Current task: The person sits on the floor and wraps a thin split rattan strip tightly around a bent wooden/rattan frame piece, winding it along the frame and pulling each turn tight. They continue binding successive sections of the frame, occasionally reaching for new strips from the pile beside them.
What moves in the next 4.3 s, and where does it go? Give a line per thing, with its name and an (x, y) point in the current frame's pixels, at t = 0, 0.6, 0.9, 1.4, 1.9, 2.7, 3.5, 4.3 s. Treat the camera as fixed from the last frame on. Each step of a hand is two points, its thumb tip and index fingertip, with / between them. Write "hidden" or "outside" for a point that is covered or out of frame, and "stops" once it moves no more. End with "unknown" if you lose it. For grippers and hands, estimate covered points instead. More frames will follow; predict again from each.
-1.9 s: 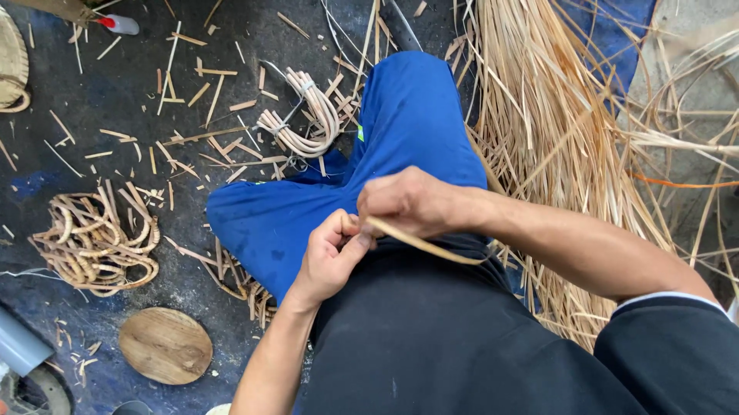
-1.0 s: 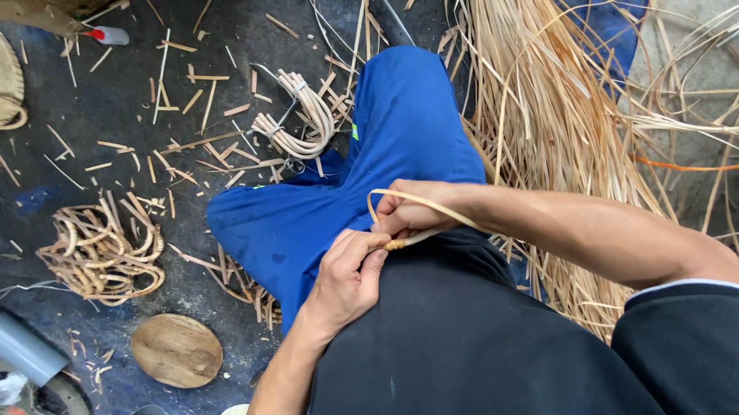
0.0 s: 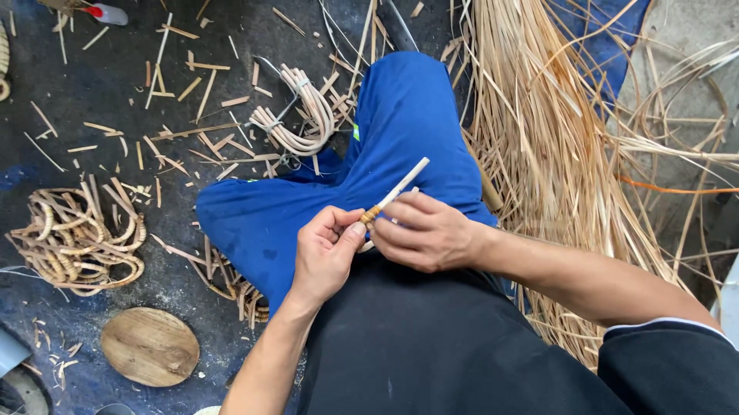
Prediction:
bent rattan frame piece: (372, 214) (399, 232) (408, 236) (382, 213) (386, 215) (397, 223) (383, 204) (377, 205)
thin split rattan strip: (376, 217) (422, 222) (437, 211) (442, 235) (476, 140) (460, 204) (515, 164) (389, 155)
left hand: (362, 223)/(365, 217) (384, 243)/(378, 236) (390, 244)/(396, 231) (368, 223)/(371, 216) (375, 223)/(377, 219) (378, 235)/(383, 221) (366, 221)/(370, 210) (360, 220)/(365, 211)
right hand: (391, 248)/(374, 235) (378, 210)/(392, 222) (382, 224)/(398, 230) (466, 222)/(472, 222) (397, 251)/(383, 241) (431, 191)/(424, 182) (443, 209)/(447, 169) (453, 198)/(450, 185)

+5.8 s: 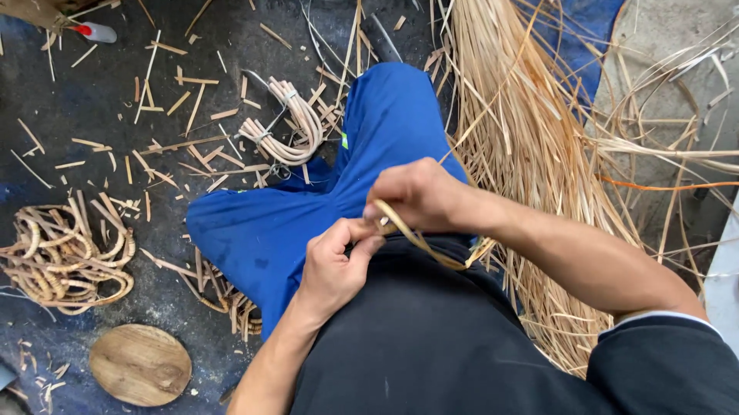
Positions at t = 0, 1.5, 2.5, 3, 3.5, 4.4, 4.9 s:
bent rattan frame piece: (383, 225) (387, 213) (387, 216) (390, 219) (383, 212) (381, 205) (374, 204)
thin split rattan strip: (439, 256) (483, 198) (405, 186) (446, 191) (459, 182) (462, 222) (393, 151)
left hand: (376, 240)/(374, 237) (372, 226)/(374, 219) (367, 228)/(366, 217) (371, 235)/(371, 223) (372, 222)/(375, 215) (365, 218)/(366, 206) (358, 216)/(358, 205)
right hand: (371, 217)/(372, 208) (388, 253)/(379, 242) (427, 172)/(416, 174) (444, 181)/(442, 178) (400, 249)/(382, 231) (418, 173)/(400, 154) (493, 194)/(483, 176)

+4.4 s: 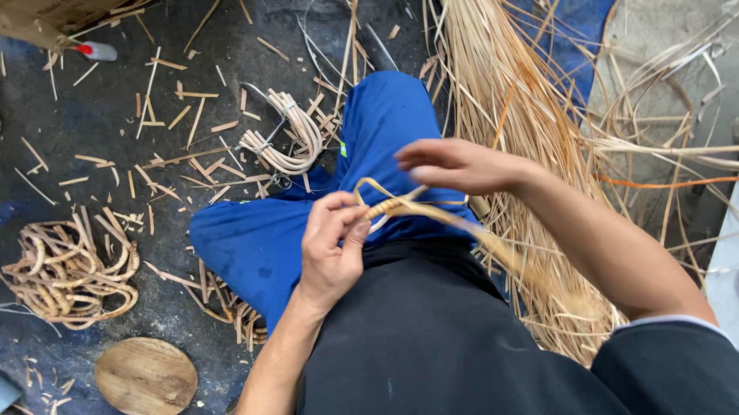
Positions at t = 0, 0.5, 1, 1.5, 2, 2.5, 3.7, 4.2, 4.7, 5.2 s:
bent rattan frame piece: (381, 209) (374, 207) (382, 204) (380, 219) (413, 224) (391, 214) (368, 209) (376, 196) (402, 199) (387, 198)
thin split rattan strip: (462, 225) (392, 155) (491, 248) (543, 287) (416, 273) (362, 189) (433, 205) (401, 147) (447, 319) (445, 318)
left hand: (365, 222)/(366, 210) (358, 220)/(358, 208) (363, 219)/(364, 210) (384, 229)/(389, 219) (393, 237)/(391, 220) (381, 224)/(383, 211) (348, 223)/(345, 217) (353, 215)/(353, 204) (377, 215)/(378, 207) (368, 214)/(368, 204)
right hand: (417, 177)/(399, 158) (492, 197)/(483, 178) (520, 160)/(519, 152) (395, 247)/(384, 235) (379, 206)/(396, 219) (407, 229)/(405, 194) (422, 272)/(409, 240) (400, 245)/(405, 215) (444, 194)/(416, 179) (496, 200)/(486, 193)

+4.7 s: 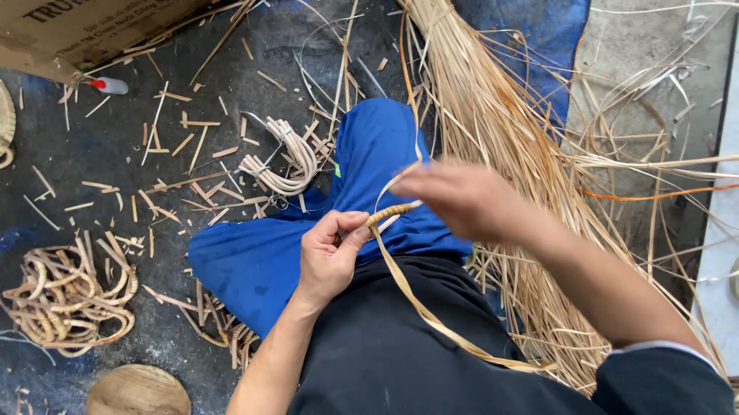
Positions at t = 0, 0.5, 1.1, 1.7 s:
bent rattan frame piece: (387, 213) (372, 212) (382, 210) (398, 231)
thin split rattan strip: (430, 319) (433, 328) (436, 312) (381, 208)
left hand: (364, 229)/(365, 221) (355, 228)/(355, 219) (366, 222)/(369, 213) (384, 241)/(376, 234)
right hand: (421, 203)/(394, 188) (474, 211)/(465, 205) (391, 251)/(376, 238) (382, 212)/(384, 211)

